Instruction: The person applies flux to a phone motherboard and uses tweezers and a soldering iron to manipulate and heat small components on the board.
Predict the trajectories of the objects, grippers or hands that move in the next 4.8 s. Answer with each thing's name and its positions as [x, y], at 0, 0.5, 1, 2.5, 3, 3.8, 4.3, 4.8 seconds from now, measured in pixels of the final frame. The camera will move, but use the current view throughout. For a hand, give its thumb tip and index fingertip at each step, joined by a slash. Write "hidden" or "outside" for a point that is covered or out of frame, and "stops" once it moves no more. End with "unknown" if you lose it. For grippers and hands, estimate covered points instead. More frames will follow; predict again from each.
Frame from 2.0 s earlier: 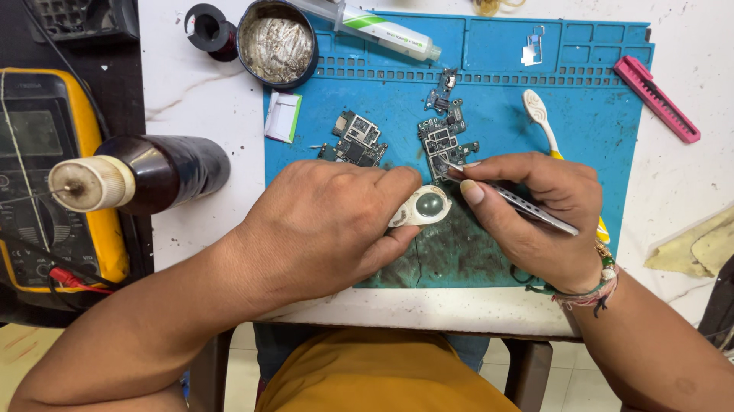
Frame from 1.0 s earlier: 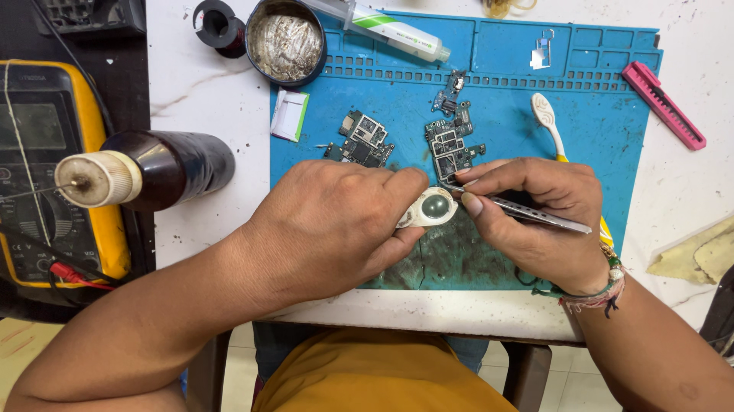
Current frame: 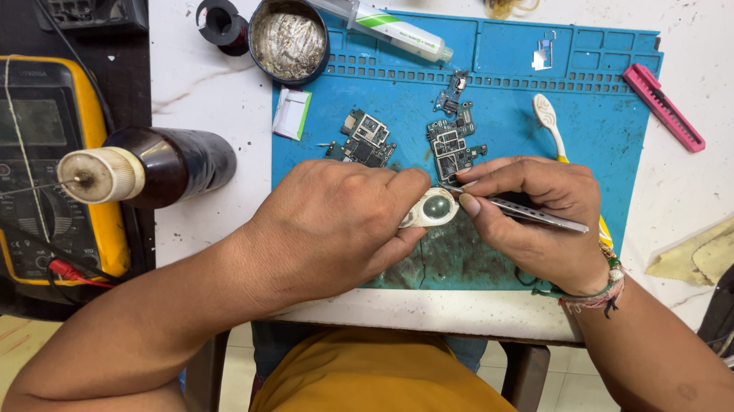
white folding magnifier loupe: [425, 209] [426, 209] [425, 210] [379, 131] stops
left hand: [430, 223]/[402, 206] [426, 226]/[403, 205] [421, 229]/[405, 203] [411, 212]/[396, 202] [401, 211]/[388, 207] stops

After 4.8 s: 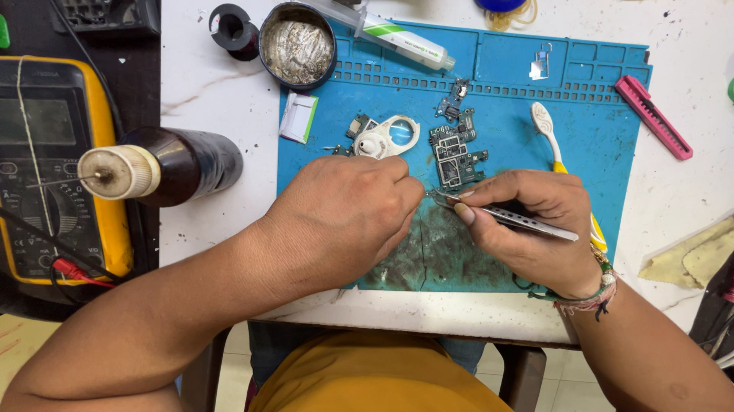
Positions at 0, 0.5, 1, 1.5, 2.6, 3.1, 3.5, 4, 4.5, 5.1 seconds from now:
metal curved tweezers: [508, 215] [507, 213] [508, 214] [508, 214] [511, 212] [514, 212] [524, 204] [519, 216] [505, 218] [505, 216]
phone motherboard: [453, 156] [453, 156] [453, 156] [453, 156] [453, 156] [453, 156] [449, 152] [459, 170] [457, 161] [457, 160]
left hand: [404, 217]/[391, 214] [403, 217]/[390, 213] [404, 215]/[391, 213] [404, 215]/[389, 213] [404, 217]/[389, 212] [405, 218]/[392, 213] [414, 217]/[396, 207] [401, 220]/[394, 209] [393, 210]/[385, 207] [382, 221]/[389, 212]
right hand: [465, 212]/[468, 201] [465, 211]/[468, 201] [465, 212]/[468, 201] [466, 210]/[469, 200] [469, 209]/[470, 200] [472, 208]/[473, 202] [490, 187]/[480, 176] [473, 209]/[476, 198] [463, 217]/[466, 205] [462, 214]/[467, 199]

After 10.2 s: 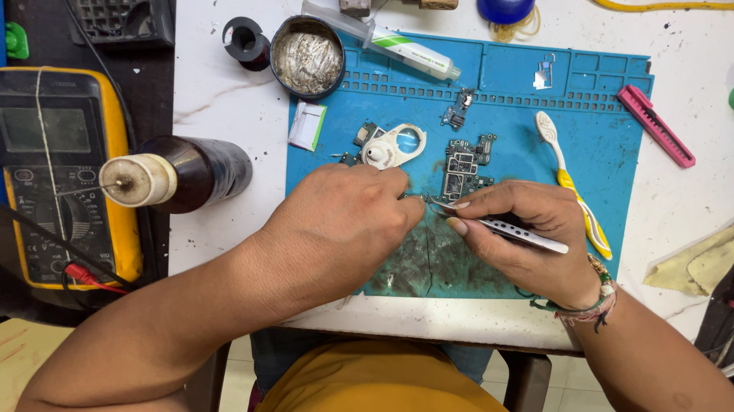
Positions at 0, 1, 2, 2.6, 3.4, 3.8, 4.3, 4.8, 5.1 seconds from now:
metal curved tweezers: [500, 227] [501, 222] [546, 150] [496, 137] [496, 137] [496, 137] [552, 138] [594, 158] [686, 196]
brown bottle with needle cap: [185, 174] [185, 174] [185, 174] [185, 174] [219, 123] [256, 67] [256, 67] [256, 67] hidden
flux syringe with green and white label: [392, 44] [392, 44] [392, 44] [392, 44] [392, 44] [396, 70] [440, 60] [488, 69] [489, 105]
left hand: [388, 231]/[395, 223] [386, 227]/[395, 219] [394, 225]/[390, 220] [394, 332]/[369, 319] unknown
right hand: [464, 226]/[463, 213] [462, 222]/[465, 209] [515, 164]/[538, 127] [521, 140]/[549, 112] [495, 159]/[514, 135] [541, 148]/[559, 126] [554, 148]/[567, 148] [564, 147]/[582, 134] [636, 186]/[666, 155]

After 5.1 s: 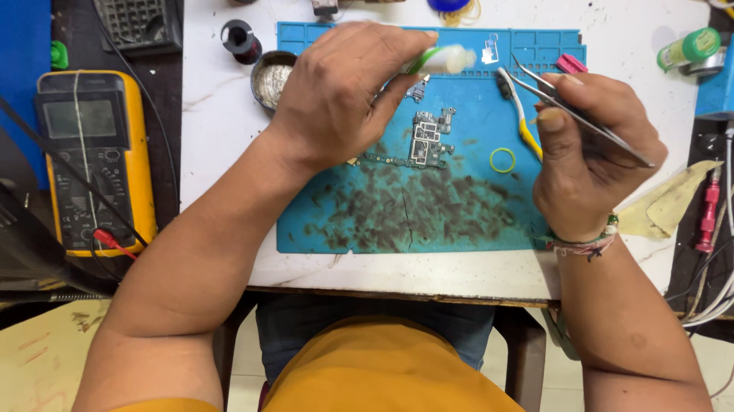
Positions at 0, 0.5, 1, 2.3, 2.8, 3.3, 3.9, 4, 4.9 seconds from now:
metal curved tweezers: [580, 117] [561, 136] [559, 139] [562, 132] [552, 136] [550, 136] [539, 143] [538, 146] [501, 158]
flux syringe with green and white label: [419, 62] [424, 71] [426, 72] [425, 73] [426, 74] [425, 76] [422, 79] [420, 80] [365, 49]
left hand: [410, 80]/[426, 42] [408, 71]/[430, 55] [406, 67]/[430, 56] [405, 72]/[427, 58] [404, 71]/[428, 57] [400, 74]/[428, 58] [390, 76]/[424, 62] [389, 76]/[423, 62] [393, 174]/[413, 112]
right hand: [539, 112]/[556, 87] [523, 120]/[536, 116] [522, 122]/[532, 119] [527, 122]/[540, 108] [514, 123]/[528, 111] [513, 122]/[526, 111] [499, 126]/[515, 124] [497, 128]/[513, 125] [464, 154]/[470, 152]

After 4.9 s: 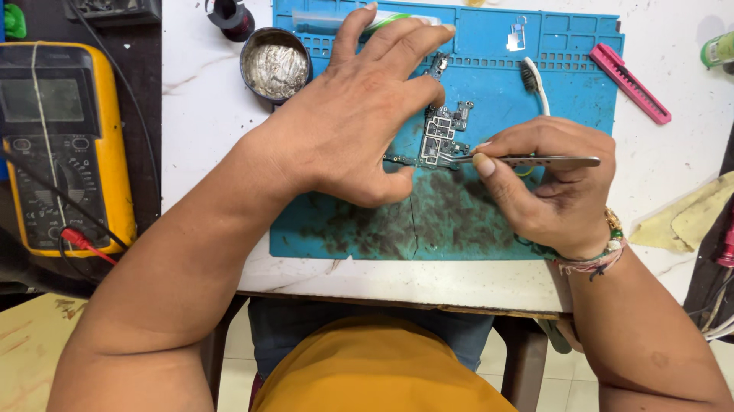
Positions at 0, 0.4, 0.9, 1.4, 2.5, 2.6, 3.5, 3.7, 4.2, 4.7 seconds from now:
metal curved tweezers: [523, 160] [513, 160] [528, 153] [533, 154] [532, 153] [536, 151] [532, 151] [531, 152] [530, 154] [525, 159]

